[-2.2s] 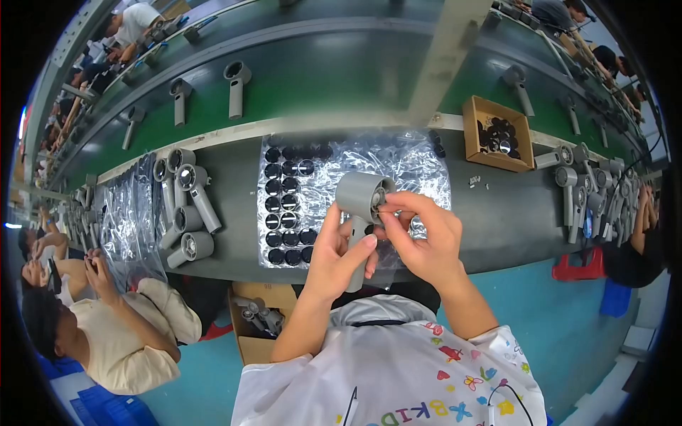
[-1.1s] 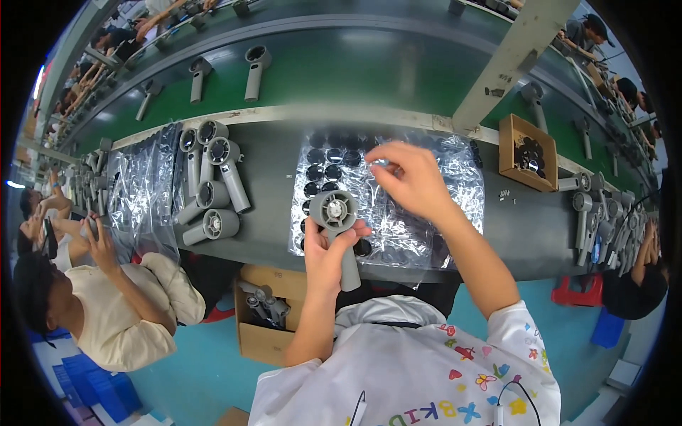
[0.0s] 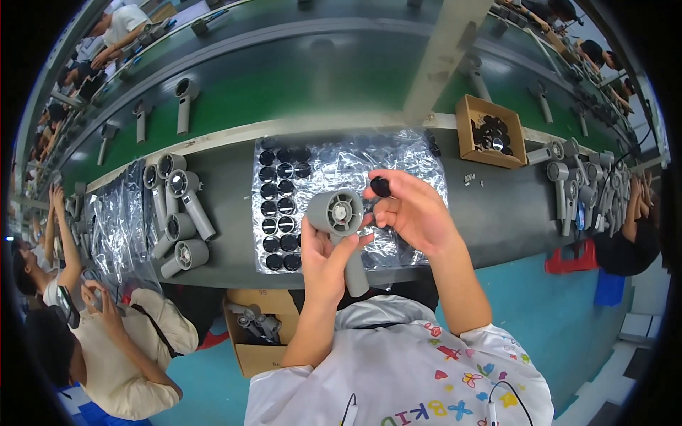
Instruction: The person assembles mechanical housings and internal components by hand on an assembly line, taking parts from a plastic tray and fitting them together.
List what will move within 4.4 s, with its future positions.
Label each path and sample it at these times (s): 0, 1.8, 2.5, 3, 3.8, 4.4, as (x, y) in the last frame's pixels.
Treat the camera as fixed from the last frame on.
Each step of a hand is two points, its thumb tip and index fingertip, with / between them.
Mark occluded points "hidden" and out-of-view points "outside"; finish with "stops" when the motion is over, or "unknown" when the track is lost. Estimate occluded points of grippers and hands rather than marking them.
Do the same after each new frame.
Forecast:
gray handheld fan housing: (340, 228) (358, 231) (356, 230) (378, 244) (378, 246) (397, 283)
round black cap: (380, 186) (371, 214) (368, 222) (386, 260) (390, 263) hidden
left hand: (355, 233)/(333, 203) (376, 236)/(359, 208) (375, 237)/(353, 205) (383, 262)/(360, 216) (379, 264)/(355, 220) (415, 281)/(393, 250)
right hand: (395, 182)/(374, 176) (386, 226)/(376, 211) (395, 241)/(379, 223) (391, 255)/(382, 210) (393, 269)/(378, 208) (425, 204)/(399, 211)

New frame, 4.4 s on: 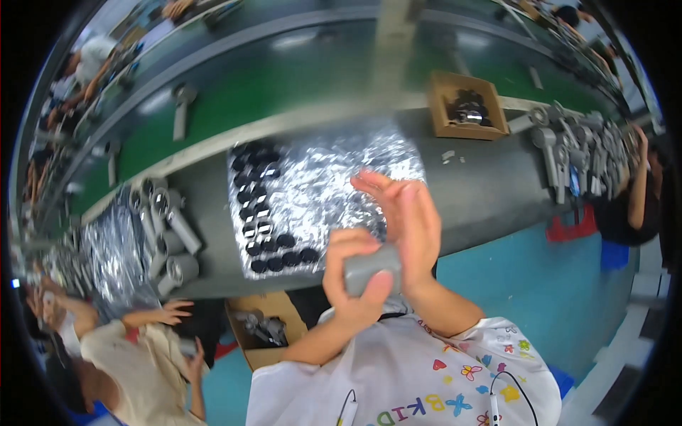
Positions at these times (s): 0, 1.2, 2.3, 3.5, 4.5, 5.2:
gray handheld fan housing: (372, 274) (251, 225) (237, 79) (164, 113) stops
gray handheld fan housing: (332, 42) (332, 42) (332, 42) (340, 219) (302, 235) (303, 234)
left hand: (394, 270)/(369, 240) (224, 196)/(257, 187) (250, 69)/(221, 73) (367, 230)/(349, 200) (325, 239)/(309, 215) (321, 238)/(306, 216)
right hand: (399, 188)/(373, 199) (468, 163)/(474, 155) (476, 160)/(475, 155) (370, 211)/(362, 194) (381, 176)/(368, 160) (454, 103)/(440, 108)

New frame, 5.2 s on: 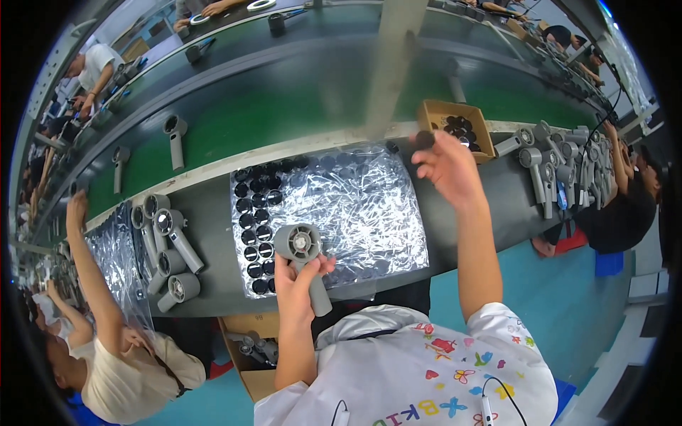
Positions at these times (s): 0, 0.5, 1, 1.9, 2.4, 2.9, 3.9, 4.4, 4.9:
gray handheld fan housing: (303, 257) (332, 255) (345, 253) (337, 256) (335, 253) (350, 257) (355, 275) (377, 284) (385, 288)
round black cap: (424, 140) (379, 220) (363, 227) (356, 241) (353, 240) (362, 268) (367, 280) hidden hidden
left hand: (318, 261)/(303, 240) (348, 261)/(329, 235) (362, 257)/(345, 233) (359, 262)/(342, 238) (360, 255)/(339, 235) (362, 272)/(342, 232) (341, 261)/(346, 244) (399, 286)/(374, 262) (406, 291)/(380, 267)
right hand: (441, 132)/(428, 137) (388, 220)/(378, 206) (375, 236)/(365, 218) (372, 251)/(358, 241) (371, 253)/(356, 244) (368, 271)/(355, 224) (386, 267)/(371, 220) (399, 218)/(382, 206) (391, 222)/(367, 218)

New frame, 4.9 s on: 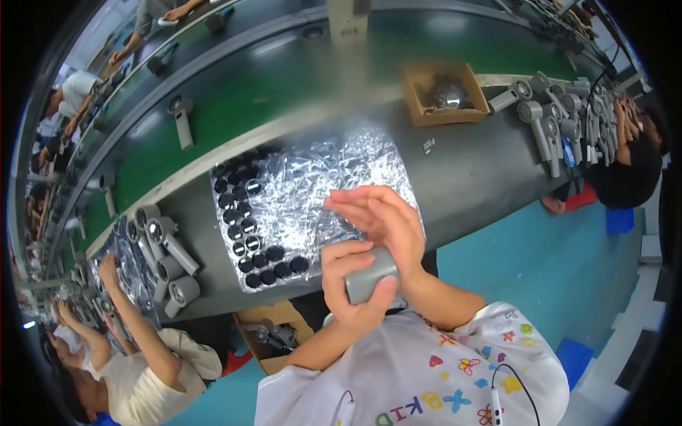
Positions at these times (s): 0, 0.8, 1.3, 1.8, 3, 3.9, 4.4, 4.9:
gray handheld fan housing: (372, 278) (247, 132) (258, 58) (93, 205) stops
gray handheld fan housing: (313, 40) (313, 40) (313, 40) (313, 40) (305, 219) (300, 237) (297, 241) (303, 234)
round black cap: hidden (231, 120) (237, 66) hidden hidden hidden hidden hidden
left hand: (395, 279)/(363, 257) (216, 108)/(241, 113) (250, 62)/(239, 73) (276, 71)/(253, 70) (329, 238)/(293, 207) (338, 250)/(303, 216) (331, 247)/(302, 221) (327, 239)/(308, 216)
right hand: (371, 205)/(345, 202) (431, 158)/(436, 153) (431, 158)/(433, 155) (440, 153)/(440, 151) (409, 176)/(408, 168) (334, 237)/(328, 229) (339, 241)/(317, 236) (377, 134)/(373, 121)

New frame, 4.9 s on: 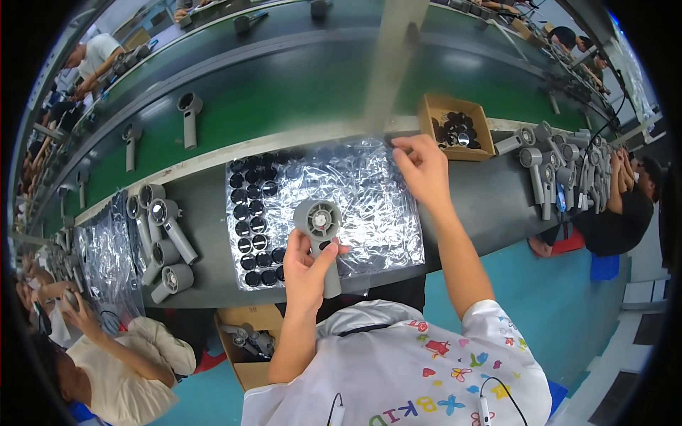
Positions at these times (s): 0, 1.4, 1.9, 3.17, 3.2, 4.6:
gray handheld fan housing: (321, 234) (337, 233) (332, 233) stops
round black cap: (392, 144) (361, 200) (348, 205) (342, 217) (343, 217) (346, 221)
right hand: (395, 156)/(394, 144) (368, 205)/(361, 183) (354, 217)/(344, 197) (357, 235)/(342, 218) (357, 235)/(342, 218) (359, 235)/(347, 222)

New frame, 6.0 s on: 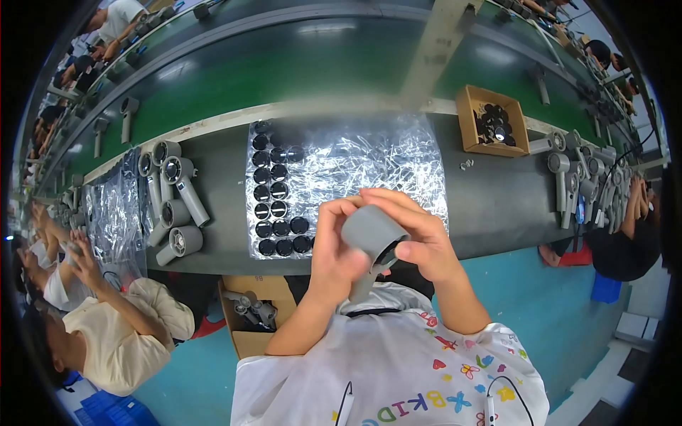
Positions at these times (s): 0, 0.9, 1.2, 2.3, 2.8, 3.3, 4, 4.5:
gray handheld fan housing: (372, 241) (392, 243) (362, 236) (368, 248) (363, 235) (403, 258) (373, 235) (376, 239)
round black cap: (389, 252) hidden hidden (392, 245) (379, 234) (380, 231) (381, 227) (395, 229)
left hand: (371, 242)/(357, 210) (403, 239)/(389, 215) (382, 240)/(367, 218) (363, 223)/(373, 215) (346, 199)/(368, 198) (419, 247)/(406, 224) (350, 199)/(367, 194) (367, 212)/(376, 205)
right hand: (395, 249)/(370, 201) (456, 162)/(430, 153) (485, 169)/(461, 159) (383, 252)/(366, 200) (400, 215)/(378, 177) (425, 170)/(396, 178) (484, 198)/(471, 234) (460, 234)/(450, 259)

